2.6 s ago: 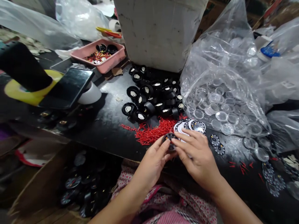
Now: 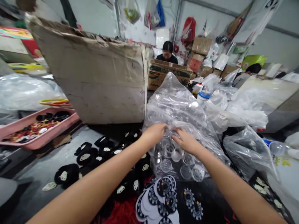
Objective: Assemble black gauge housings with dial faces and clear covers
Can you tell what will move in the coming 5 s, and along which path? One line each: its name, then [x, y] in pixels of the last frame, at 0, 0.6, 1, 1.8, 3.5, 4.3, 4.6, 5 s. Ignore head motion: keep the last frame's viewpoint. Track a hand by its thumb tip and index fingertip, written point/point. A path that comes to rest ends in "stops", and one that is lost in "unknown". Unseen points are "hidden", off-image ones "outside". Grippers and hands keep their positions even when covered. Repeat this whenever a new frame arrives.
clear plastic bag of covers: [178, 121] [175, 124] [169, 126] [185, 123] [180, 133] stops
left hand: [168, 130]/[170, 129] [182, 149]/[177, 137] [185, 154]/[180, 138] [193, 158]/[190, 156] outside outside outside outside
right hand: [173, 136]/[172, 132] [176, 83]/[179, 80] [169, 81]/[171, 80] [213, 88]/[205, 93] outside outside/[164, 211] outside outside

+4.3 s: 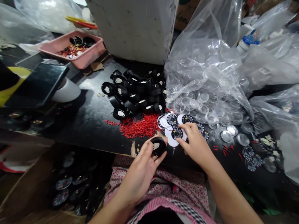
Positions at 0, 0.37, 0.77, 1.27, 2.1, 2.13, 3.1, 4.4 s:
black gauge housing: [157, 147] [161, 138] [160, 138] [163, 142] [129, 143] [128, 142] hidden [156, 140]
printed dial face: [177, 134] [180, 136] [161, 138] [164, 142] [128, 142] [127, 141] hidden [157, 139]
left hand: [151, 141]/[157, 137] [157, 133]/[163, 131] [156, 138]/[160, 129] [161, 143]/[163, 133] [130, 143]/[131, 138] [130, 142]/[131, 137] unknown
right hand: [177, 138]/[177, 127] [182, 133]/[183, 132] [168, 135]/[168, 135] [165, 135]/[169, 136] [149, 135]/[152, 137] [150, 135]/[152, 137] [157, 140]/[156, 145] [159, 141]/[158, 144]

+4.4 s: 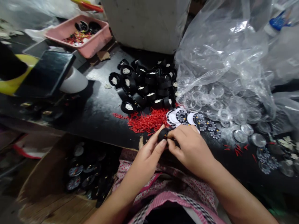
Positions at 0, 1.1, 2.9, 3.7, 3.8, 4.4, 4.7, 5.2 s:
black gauge housing: [164, 136] [171, 138] hidden hidden hidden hidden hidden hidden
black gauge housing: hidden hidden [118, 107] [165, 136] [165, 137] [169, 146] [145, 145] [150, 138]
printed dial face: [166, 136] [172, 138] hidden hidden hidden hidden hidden hidden
printed dial face: hidden [181, 116] [179, 116] [171, 133] [167, 137] [169, 147] [146, 145] [150, 137]
left hand: [164, 140]/[164, 128] [167, 137]/[170, 130] [115, 113]/[108, 103] [160, 135]/[165, 128] [163, 137]/[167, 129] [171, 149]/[172, 138] [148, 149]/[148, 139] [150, 139]/[154, 134]
right hand: [168, 138]/[166, 140] [226, 112]/[224, 106] [181, 121]/[181, 110] [176, 132]/[173, 130] [173, 133]/[170, 132] [173, 144]/[171, 138] [168, 140]/[163, 138] [163, 137]/[163, 138]

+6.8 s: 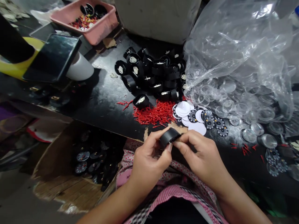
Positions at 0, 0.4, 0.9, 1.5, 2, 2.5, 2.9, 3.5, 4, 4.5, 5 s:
black gauge housing: [170, 137] [169, 136] [171, 134] [169, 135] [176, 135] [176, 138] [179, 140] [95, 169] stops
black gauge housing: [141, 101] [141, 101] [141, 101] [141, 101] [141, 101] [141, 101] [141, 101] [141, 101] [141, 111] [163, 126] [171, 127]
printed dial face: hidden hidden [174, 134] [180, 133] [181, 134] [178, 140] hidden hidden hidden hidden hidden
printed dial face: hidden hidden hidden hidden hidden hidden hidden hidden hidden [177, 123] [175, 129]
clear round cover: hidden hidden hidden hidden [224, 104] [176, 138] [179, 144] [95, 168] stops
left hand: [171, 144]/[171, 129] [172, 144]/[171, 128] [174, 139]/[174, 126] [175, 132]/[180, 131] [174, 130]/[181, 126] [182, 138]/[183, 126] [186, 148]/[187, 135] [121, 125]/[116, 109] [145, 115]/[136, 98] [156, 119]/[164, 116] [169, 127]/[173, 118]
right hand: [177, 142]/[179, 150] [179, 142]/[178, 148] [178, 140]/[180, 146] [182, 134]/[181, 137] [227, 108]/[228, 98] [183, 133]/[176, 128] [184, 127]/[184, 141] [161, 144]/[161, 149] [184, 114]/[185, 105] [181, 128]/[175, 118] [180, 124]/[181, 126]

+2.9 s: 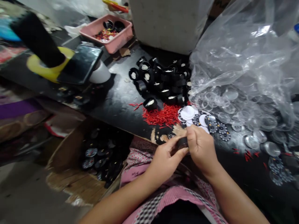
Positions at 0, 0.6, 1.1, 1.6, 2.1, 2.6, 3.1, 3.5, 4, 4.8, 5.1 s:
black gauge housing: [183, 143] [103, 164] stops
black gauge housing: [150, 104] [150, 104] [151, 113] [170, 127] [176, 128] [180, 137] [144, 132] [152, 131] [161, 134] [152, 128] [150, 131]
printed dial face: hidden hidden hidden [182, 125] [181, 130] [181, 138] [146, 132] [152, 130] [163, 133] [154, 127] [151, 131]
clear round cover: [183, 147] [103, 164] stops
left hand: [190, 148]/[192, 137] [133, 123]/[130, 110] [155, 116]/[148, 101] [165, 120]/[171, 118] [175, 128]/[179, 120] [183, 140]/[184, 130] [147, 132]/[147, 127] [153, 132]/[156, 129] [163, 134]/[164, 129] [156, 128]/[156, 123] [150, 131]/[153, 126]
right hand: [189, 129]/[189, 141] [168, 142]/[167, 147] [189, 117]/[190, 109] [186, 130]/[181, 120] [186, 126]/[186, 128] [186, 136]/[186, 132] [166, 128]/[165, 128] [163, 131]/[164, 132] [174, 134]/[175, 138] [207, 139]/[205, 142] [172, 126]/[172, 128]

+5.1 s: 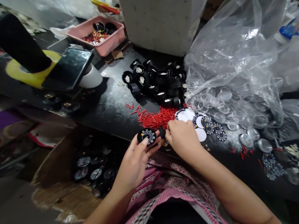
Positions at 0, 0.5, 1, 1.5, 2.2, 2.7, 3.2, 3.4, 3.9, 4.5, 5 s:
black gauge housing: [147, 137] [159, 135] [174, 132] [174, 137] [174, 144] [176, 136] [177, 136] [175, 136] [176, 132] [182, 142] [117, 160]
printed dial face: [148, 136] [160, 135] [175, 131] [176, 137] hidden hidden [177, 136] [176, 136] [176, 132] hidden hidden
red gauge needle: hidden [171, 136] [175, 134] [176, 140] hidden hidden hidden hidden [176, 132] hidden hidden
clear round cover: hidden hidden hidden hidden hidden hidden hidden hidden [210, 107] [181, 145] hidden
left hand: [147, 136]/[149, 132] [160, 135]/[163, 131] [175, 134]/[175, 126] [177, 141]/[175, 135] [173, 150]/[173, 138] [175, 140]/[176, 131] [175, 136]/[177, 132] [175, 137]/[174, 129] [168, 130]/[176, 128] [182, 147]/[184, 133] [128, 157]/[125, 144]
right hand: [169, 129]/[169, 132] [173, 136]/[174, 138] [179, 136]/[179, 140] [182, 142]/[183, 148] [181, 147]/[184, 156] [181, 139]/[180, 142] [181, 137]/[180, 140] [181, 136]/[180, 139] [204, 109]/[203, 103] [188, 125]/[186, 139] [179, 130]/[175, 134]

